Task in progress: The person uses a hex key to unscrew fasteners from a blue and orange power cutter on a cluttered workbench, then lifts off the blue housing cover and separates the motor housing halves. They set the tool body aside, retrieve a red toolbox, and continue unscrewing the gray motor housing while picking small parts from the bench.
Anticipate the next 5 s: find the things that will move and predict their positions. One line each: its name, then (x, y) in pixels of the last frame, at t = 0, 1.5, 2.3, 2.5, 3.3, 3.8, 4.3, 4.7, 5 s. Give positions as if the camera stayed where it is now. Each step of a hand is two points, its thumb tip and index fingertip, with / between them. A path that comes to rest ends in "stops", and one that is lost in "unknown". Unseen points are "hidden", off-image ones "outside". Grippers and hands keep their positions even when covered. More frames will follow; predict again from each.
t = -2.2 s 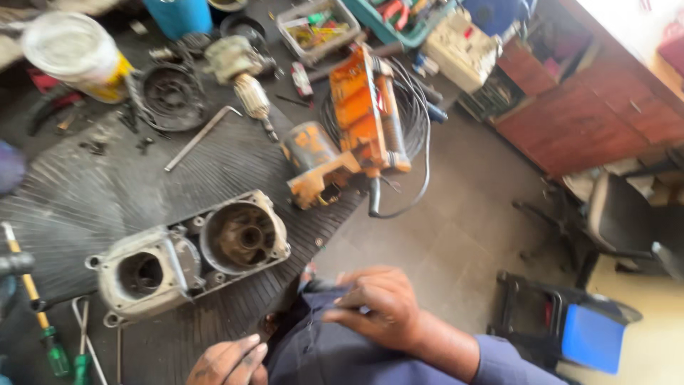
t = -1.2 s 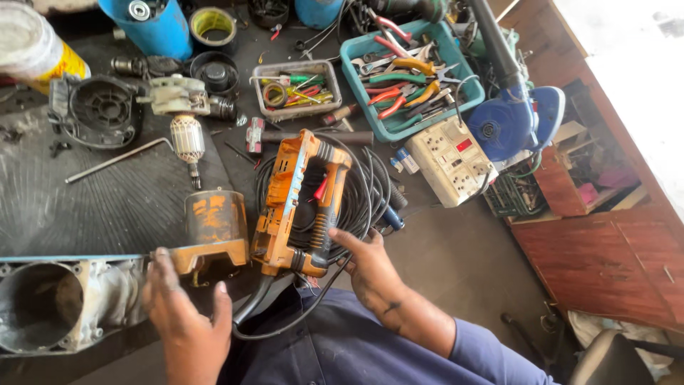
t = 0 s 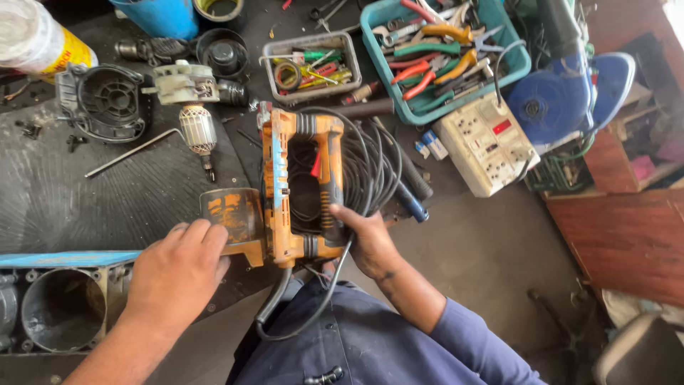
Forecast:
orange tool handle with coiled cord: (310, 184) (673, 303) outside outside outside outside stops
orange and gray motor housing: (233, 222) (569, 227) outside outside outside stops
left hand: (223, 260)/(212, 247) (547, 223)/(565, 208) outside outside outside outside outside outside outside
right hand: (335, 209)/(338, 191) outside/(683, 321) outside outside outside outside outside outside outside

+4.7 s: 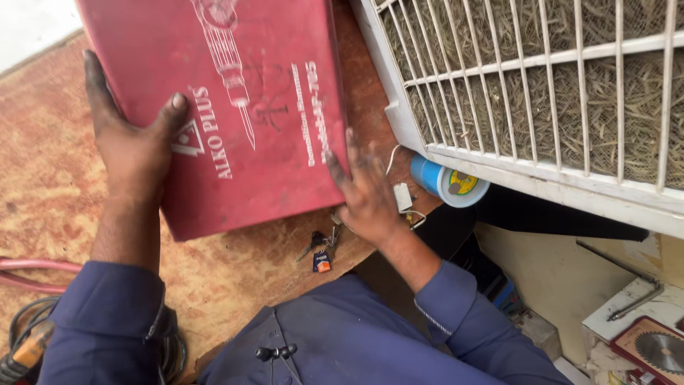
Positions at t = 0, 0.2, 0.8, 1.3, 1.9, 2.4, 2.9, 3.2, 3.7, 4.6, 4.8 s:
orange tool handle with coiled cord: (32, 344) (32, 344) (32, 344) (32, 344) (89, 366) (95, 358) (104, 365) (172, 280) (312, 56) (314, 67) (314, 67)
orange and gray motor housing: outside outside outside outside outside outside outside outside (294, 137) (280, 152) (280, 152)
red toolbox: (230, 102) (252, 82) (264, 66) (217, 76) stops
keys with blue and orange tag: (322, 252) (322, 252) (322, 252) (314, 255) (315, 266) stops
left hand: (190, 90)/(81, 35) (216, 79)/(85, 34) (230, 97)/(90, 24) outside outside outside outside outside (253, 170)/(231, 132) unknown
right hand: (343, 191)/(323, 139) (371, 144)/(349, 87) (290, 174)/(304, 101) (289, 268)/(288, 253) (89, 379)/(136, 289) (113, 348)/(133, 294) (137, 356)/(129, 304) (231, 280)/(233, 221) (386, 122)/(381, 83) (292, 384)/(284, 382) outside

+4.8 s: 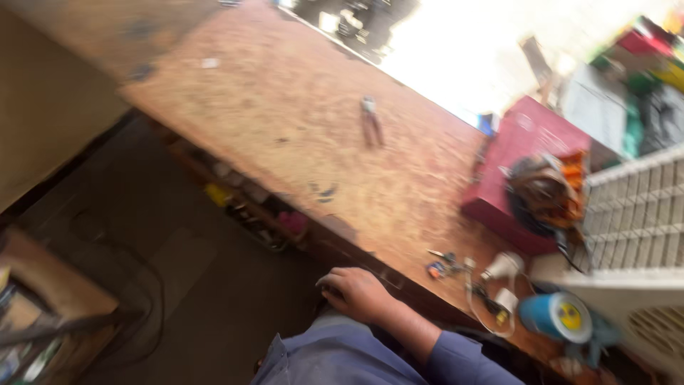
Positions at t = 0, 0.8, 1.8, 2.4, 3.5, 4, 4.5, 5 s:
right hand: (326, 296)/(322, 288) (240, 279)/(263, 247) outside unknown

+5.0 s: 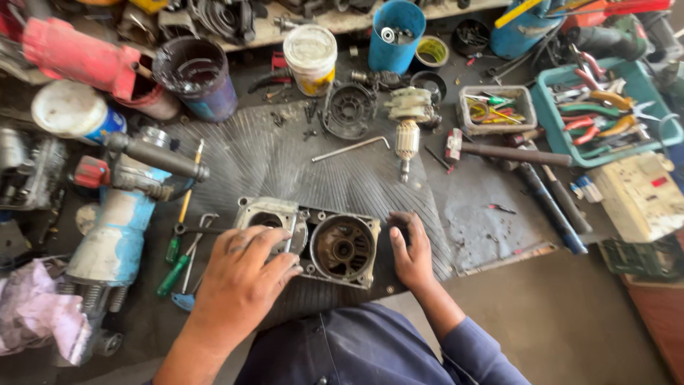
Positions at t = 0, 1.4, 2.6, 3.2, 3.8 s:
right hand: (393, 229)/(394, 216) (382, 205)/(384, 197) (308, 221)/(298, 206) (303, 220)/(306, 205) (303, 220)/(306, 202)

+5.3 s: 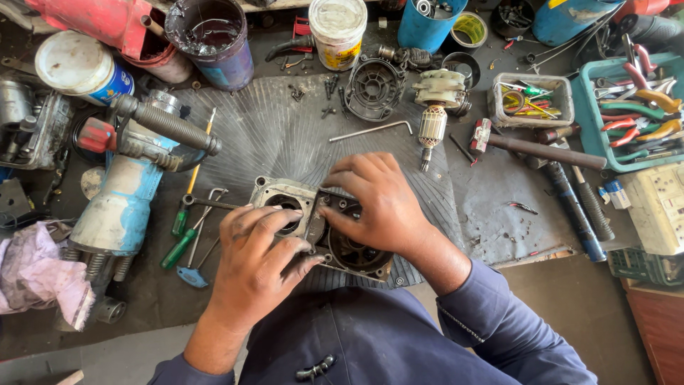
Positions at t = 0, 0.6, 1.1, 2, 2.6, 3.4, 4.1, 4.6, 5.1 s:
gray metal gear housing: (321, 229) (320, 231) (322, 233) (325, 230) (310, 237) (311, 228) (323, 222) (314, 228) (297, 215)
left hand: (316, 260)/(305, 244) (316, 261)/(309, 246) (320, 265)/(313, 242) (323, 263)/(311, 247) (323, 262)/(314, 247) (322, 261)/(309, 249) (309, 261)/(302, 247) (291, 259)/(282, 243) (296, 263)/(287, 252)
right hand: (328, 208)/(328, 190) (329, 210)/(330, 192) (329, 209)/(331, 195) (329, 209)/(333, 193) (329, 208)/(332, 193) (331, 207)/(330, 193) (327, 214)/(337, 187) (329, 210)/(341, 199) (325, 212)/(338, 187)

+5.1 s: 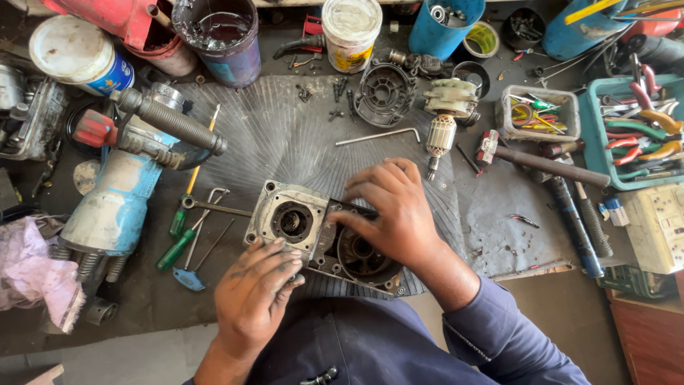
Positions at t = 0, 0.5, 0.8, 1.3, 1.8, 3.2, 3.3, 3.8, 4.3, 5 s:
gray metal gear housing: (326, 237) (300, 208) (289, 206) (280, 229) (302, 239) (325, 223) stops
left hand: (301, 272)/(294, 260) (303, 275)/(295, 266) (304, 282)/(298, 271) (287, 287)/(290, 270) (293, 288)/(297, 272) (324, 250)/(326, 236) (332, 257)/(332, 239) (316, 247)/(302, 223) (252, 247)/(246, 237) (290, 261)/(275, 206)
right hand: (334, 220)/(348, 196) (336, 218)/(335, 199) (338, 221)/(340, 201) (340, 223)/(339, 203) (341, 221)/(345, 203) (339, 265)/(343, 240) (344, 270)/(342, 236) (353, 211)/(349, 197) (329, 91)/(326, 92) (342, 100)/(336, 83)

